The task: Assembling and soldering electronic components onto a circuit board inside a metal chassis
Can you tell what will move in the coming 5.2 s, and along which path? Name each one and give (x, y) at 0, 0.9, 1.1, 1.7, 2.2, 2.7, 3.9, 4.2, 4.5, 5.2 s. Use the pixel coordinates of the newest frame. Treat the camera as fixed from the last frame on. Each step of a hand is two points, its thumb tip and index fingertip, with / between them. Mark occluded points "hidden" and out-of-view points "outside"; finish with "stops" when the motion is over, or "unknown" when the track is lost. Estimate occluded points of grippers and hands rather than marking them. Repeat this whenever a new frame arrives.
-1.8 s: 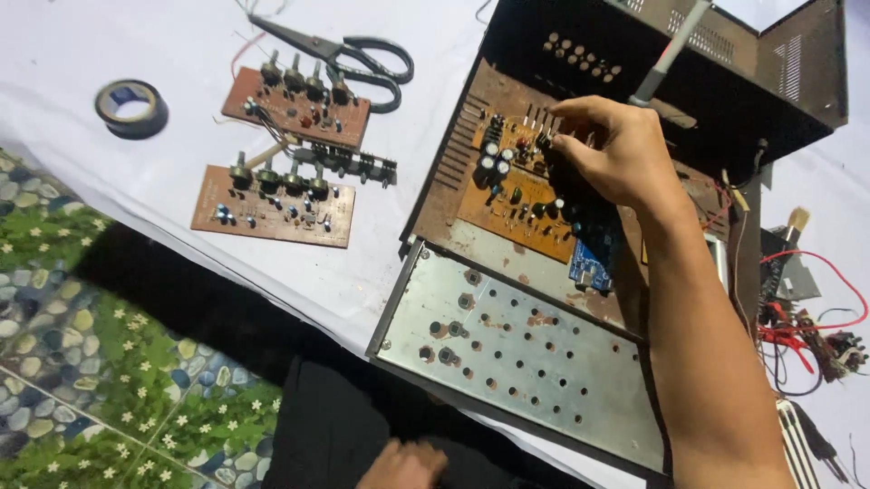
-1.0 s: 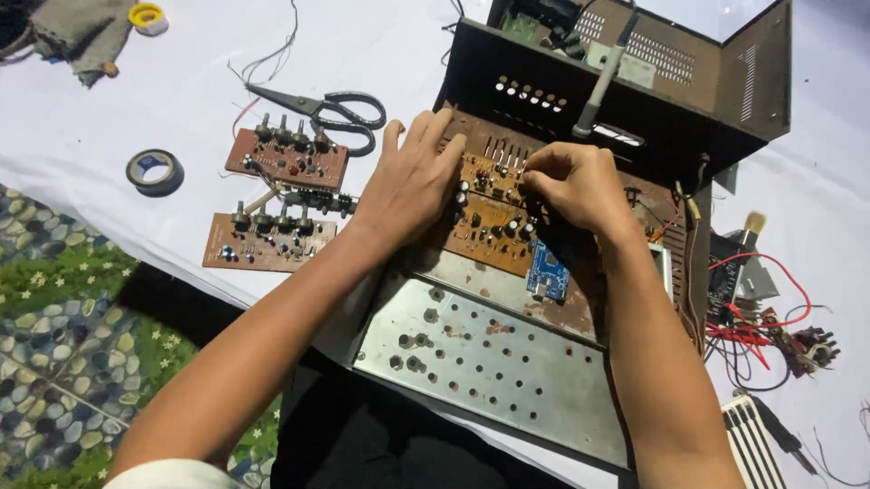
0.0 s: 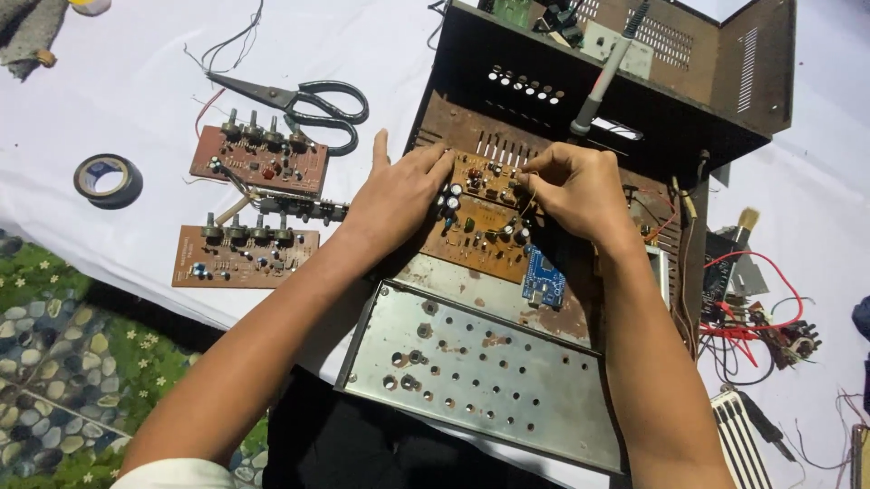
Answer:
thin yellow wire: (530, 201) (527, 210) (527, 212) (523, 215) (523, 222) (521, 225) (522, 220) (522, 220) (520, 221) (503, 210)
left hand: (424, 180)/(454, 151) (430, 209)/(448, 155) (429, 212)/(447, 157) (427, 216)/(447, 161) (429, 216)/(447, 166) (423, 203)/(448, 160) (426, 204)/(446, 164) (427, 202)/(445, 164) (427, 203)/(445, 165) (428, 192)/(482, 156)
right hand: (529, 180)/(527, 170) (525, 181)/(529, 174) (520, 179)/(529, 176) (520, 182)/(527, 179) (515, 188)/(525, 185) (521, 191)/(524, 187) (511, 199)/(525, 198) (511, 199)/(522, 198) (509, 196)/(516, 196) (504, 193)/(500, 185)

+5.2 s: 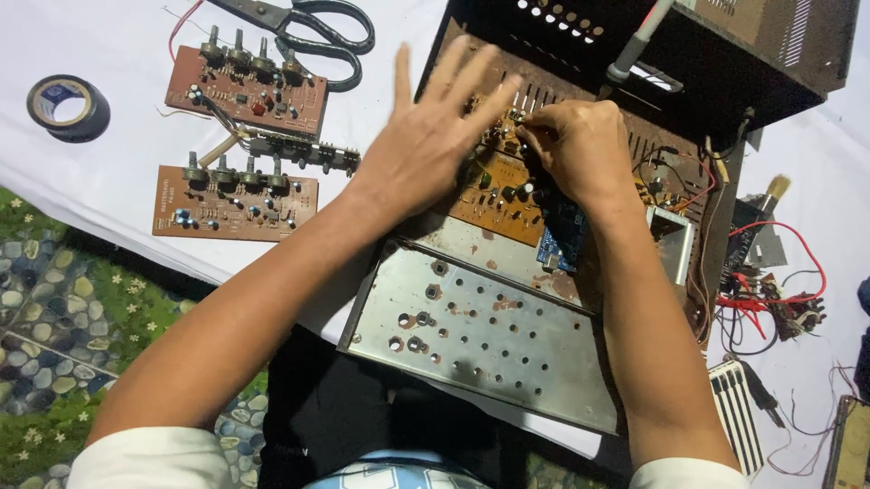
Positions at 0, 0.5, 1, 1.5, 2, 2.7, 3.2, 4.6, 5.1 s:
thin yellow wire: (527, 147) (536, 150) (539, 151) (545, 149) (551, 132) (549, 135) (543, 132) (565, 118) (558, 127)
left hand: (442, 118)/(514, 75) (468, 147)/(505, 97) (465, 146)/(507, 91) (485, 153)/(504, 84) (507, 126)/(509, 100) (532, 105)/(514, 115) (533, 106)/(519, 112) (550, 93)/(544, 99) (547, 99)/(543, 103)
right hand: (531, 126)/(527, 116) (544, 135)/(539, 114) (548, 137)/(545, 126) (552, 125)/(551, 123) (551, 135)/(547, 123) (562, 133)/(548, 121) (546, 132)/(543, 130) (569, 125)/(576, 108) (573, 124)/(569, 108)

